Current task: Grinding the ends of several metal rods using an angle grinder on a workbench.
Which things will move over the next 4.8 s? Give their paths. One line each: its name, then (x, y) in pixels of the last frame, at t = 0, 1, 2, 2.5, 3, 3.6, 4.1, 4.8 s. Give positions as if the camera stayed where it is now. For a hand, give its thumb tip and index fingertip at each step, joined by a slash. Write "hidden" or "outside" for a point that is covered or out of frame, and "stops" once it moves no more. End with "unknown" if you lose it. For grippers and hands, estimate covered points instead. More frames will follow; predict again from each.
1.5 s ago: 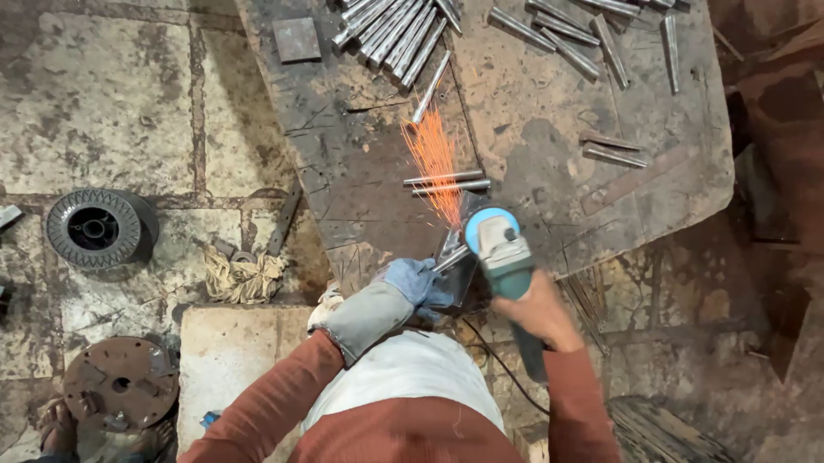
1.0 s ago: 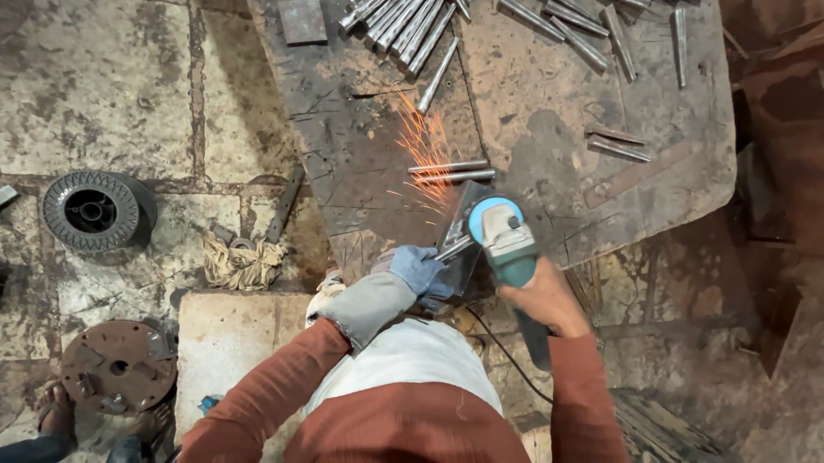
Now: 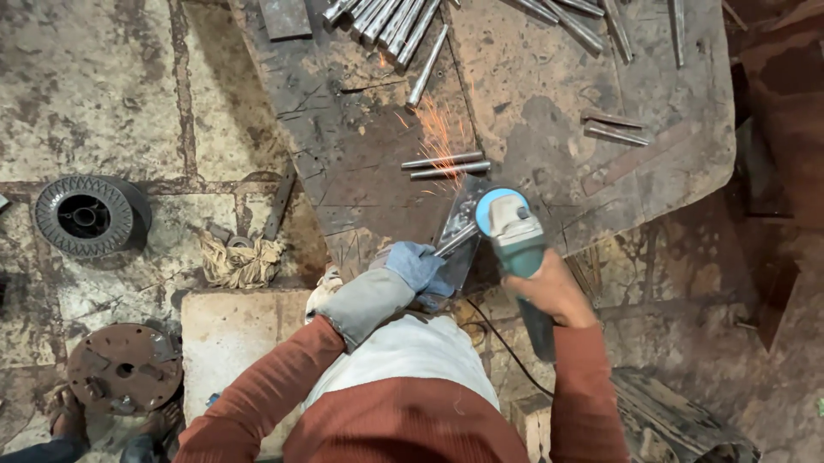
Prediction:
teal angle grinder with blue disc: (521, 255) (512, 252) (533, 243) (527, 266) (522, 260) (519, 258) (528, 254) (510, 298)
left hand: (440, 262)/(433, 259) (435, 262)/(425, 263) (429, 257)/(435, 260) (423, 245)/(429, 248) (425, 248)/(431, 254) (418, 283)/(427, 257) (424, 256)/(422, 254) (420, 255)/(425, 256)
right hand: (507, 281)/(514, 257) (500, 278)/(515, 249) (520, 268)/(527, 246) (514, 292)/(517, 271) (507, 283)/(510, 265) (503, 281)/(507, 260) (515, 278)/(521, 260) (493, 323)/(496, 306)

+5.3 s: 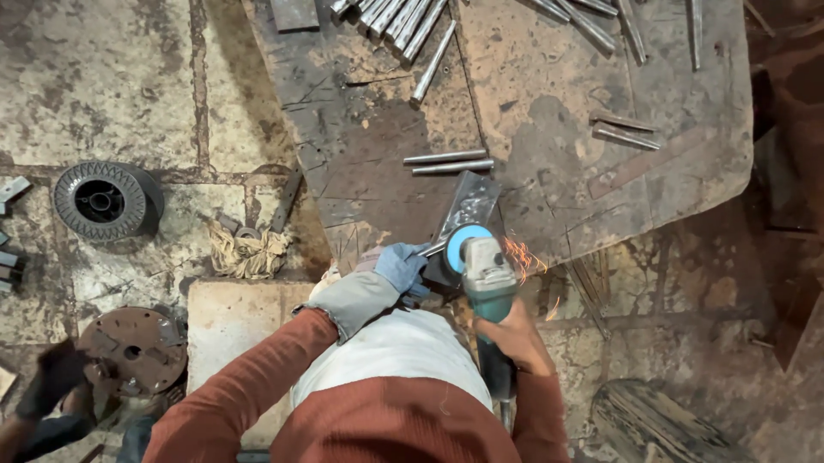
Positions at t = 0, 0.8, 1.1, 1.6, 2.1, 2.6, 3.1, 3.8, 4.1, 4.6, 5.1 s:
teal angle grinder with blue disc: (491, 298) (496, 302) (512, 319) (523, 317) (530, 306) (526, 284) (515, 281) (515, 274) (493, 280) (534, 286) (533, 289)
shiny metal rod: (438, 247) (449, 240) (448, 236) (460, 239) (462, 244) (453, 248) (454, 249) (455, 251) (446, 257) (462, 247) (460, 249)
left hand: (424, 261)/(423, 255) (422, 253)/(429, 265) (424, 248)/(430, 254) (428, 263)/(432, 248) (432, 260)/(437, 263) (433, 288)/(432, 273) (432, 266)/(436, 271) (436, 267)/(432, 272) (438, 267)/(433, 268) (436, 273)/(434, 275) (435, 283)/(432, 277)
right hand: (476, 322)/(477, 303) (479, 324)/(482, 307) (493, 340)/(495, 323) (503, 338)/(505, 324) (508, 326)/(513, 309) (506, 306)/(513, 296) (499, 306)/(506, 294) (497, 300)/(501, 284) (480, 308)/(487, 288) (515, 308)/(521, 292) (511, 310)/(517, 296)

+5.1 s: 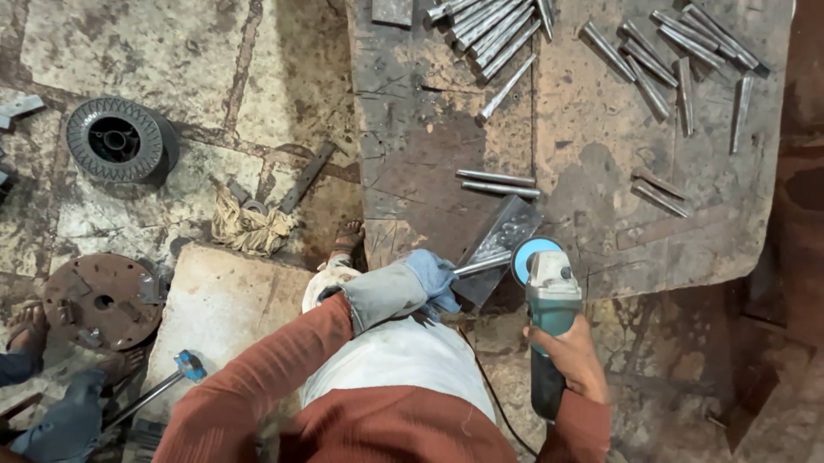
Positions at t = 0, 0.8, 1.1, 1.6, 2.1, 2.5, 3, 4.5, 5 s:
teal angle grinder with blue disc: (552, 315) (532, 309) (564, 318) (550, 311) (540, 306) (532, 305) (529, 307) (515, 305) (561, 333)
shiny metal rod: (480, 265) (473, 268) (485, 263) (482, 264) (480, 269) (477, 267) (472, 270) (465, 268) (304, 207)
left hand: (451, 293)/(447, 286) (456, 275)/(456, 282) (457, 275)/(458, 284) (458, 275)/(462, 280) (460, 283)/(456, 292) (455, 281)/(447, 283) (457, 278)/(455, 282) (462, 270)/(460, 281) (314, 247)/(342, 239)
right hand: (528, 332)/(534, 319) (512, 332)/(519, 321) (540, 333)/(546, 318) (528, 329)/(535, 318) (518, 329)/(522, 316) (512, 329)/(516, 312) (510, 330)/(517, 310) (501, 329)/(511, 304) (536, 347)/(544, 331)

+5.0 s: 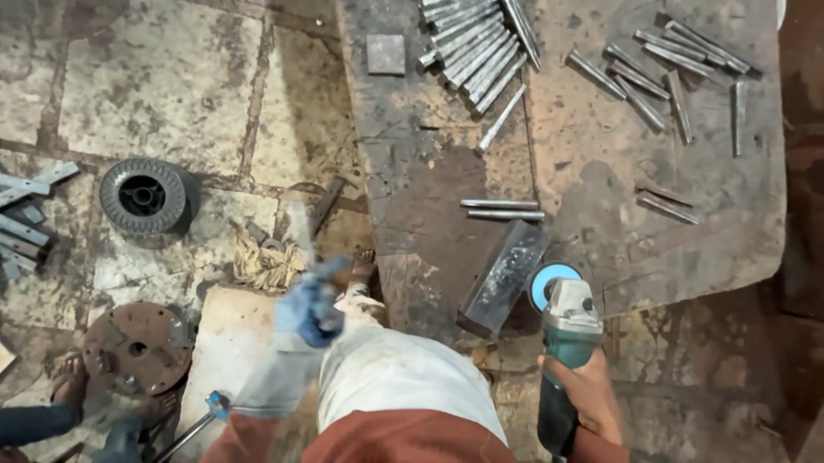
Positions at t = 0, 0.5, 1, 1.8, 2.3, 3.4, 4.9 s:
teal angle grinder with blue disc: (568, 345) (558, 342) (553, 346) (523, 334) (535, 331) (555, 332) (554, 338)
shiny metal rod: (303, 238) (473, 285) (481, 286) (473, 286) (480, 287) (472, 279) (484, 281)
left hand: (315, 276)/(342, 266) (437, 299)/(443, 308) (455, 286)/(458, 288) (461, 290)/(455, 293) (462, 295)/(453, 298) (440, 292)/(448, 305) (458, 285)/(456, 292)
right hand: (543, 360)/(551, 344) (532, 360)/(544, 337) (528, 362)/(538, 343) (502, 354)/(509, 334) (512, 350)/(519, 332) (531, 352)/(539, 334) (530, 352)/(539, 337)

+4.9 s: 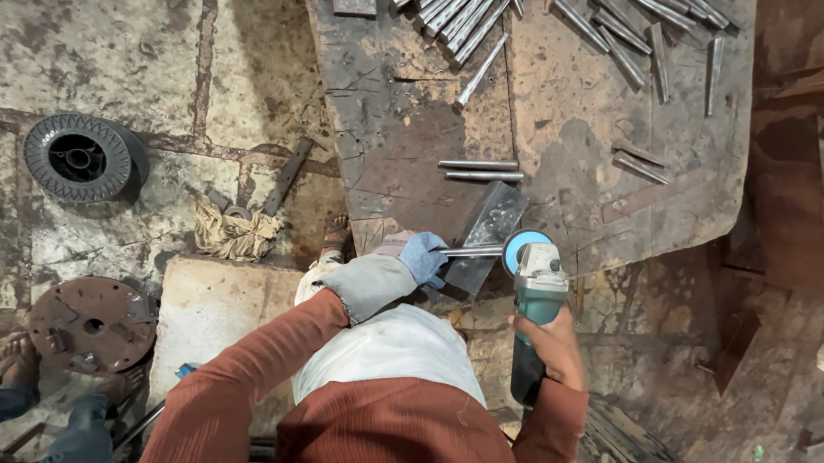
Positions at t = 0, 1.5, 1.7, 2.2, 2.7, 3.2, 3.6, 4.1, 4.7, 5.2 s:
teal angle grinder with blue disc: (538, 305) (521, 294) (494, 295) (553, 314) (499, 336) (500, 336) (501, 335) (504, 328) (500, 325) (493, 321)
shiny metal rod: (470, 251) (465, 253) (451, 254) (472, 252) (464, 254) (466, 258) (466, 259) (469, 252) (474, 239) (480, 248)
left hand: (444, 256)/(441, 263) (446, 258)/(454, 259) (447, 260)/(452, 262) (443, 257)/(450, 260) (435, 264)/(446, 260) (432, 270)/(442, 255) (434, 263)/(445, 255) (439, 256)/(439, 247) (444, 243)/(444, 249) (446, 250)/(452, 243)
right hand: (515, 320)/(524, 304) (498, 313)/(507, 299) (483, 318)/(490, 294) (531, 326)/(536, 315) (482, 356)/(484, 334) (480, 356)/(484, 338) (481, 353)/(486, 332) (481, 346)/(487, 329) (480, 343)/(484, 329) (477, 344)/(480, 321)

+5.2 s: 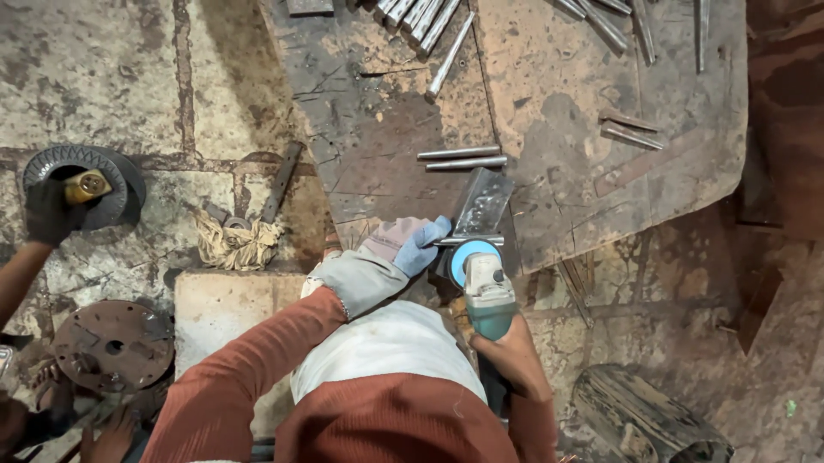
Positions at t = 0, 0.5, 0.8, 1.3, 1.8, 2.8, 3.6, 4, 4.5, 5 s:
teal angle grinder with blue disc: (489, 313) (484, 308) (484, 306) (491, 311) (482, 303) (489, 304) (486, 315) (495, 316) (482, 301) (480, 299)
shiny metal rod: (467, 240) (471, 236) (473, 228) (469, 238) (469, 231) (455, 236) (470, 226) (461, 239) (454, 232) (462, 220)
left hand: (433, 246)/(439, 238) (442, 235)/(443, 228) (444, 232)/(441, 236) (437, 239)/(440, 229) (440, 235)/(440, 234) (439, 241)/(440, 232) (443, 225)/(451, 217) (434, 245)/(434, 239) (436, 239)/(439, 228) (435, 222)/(445, 230)

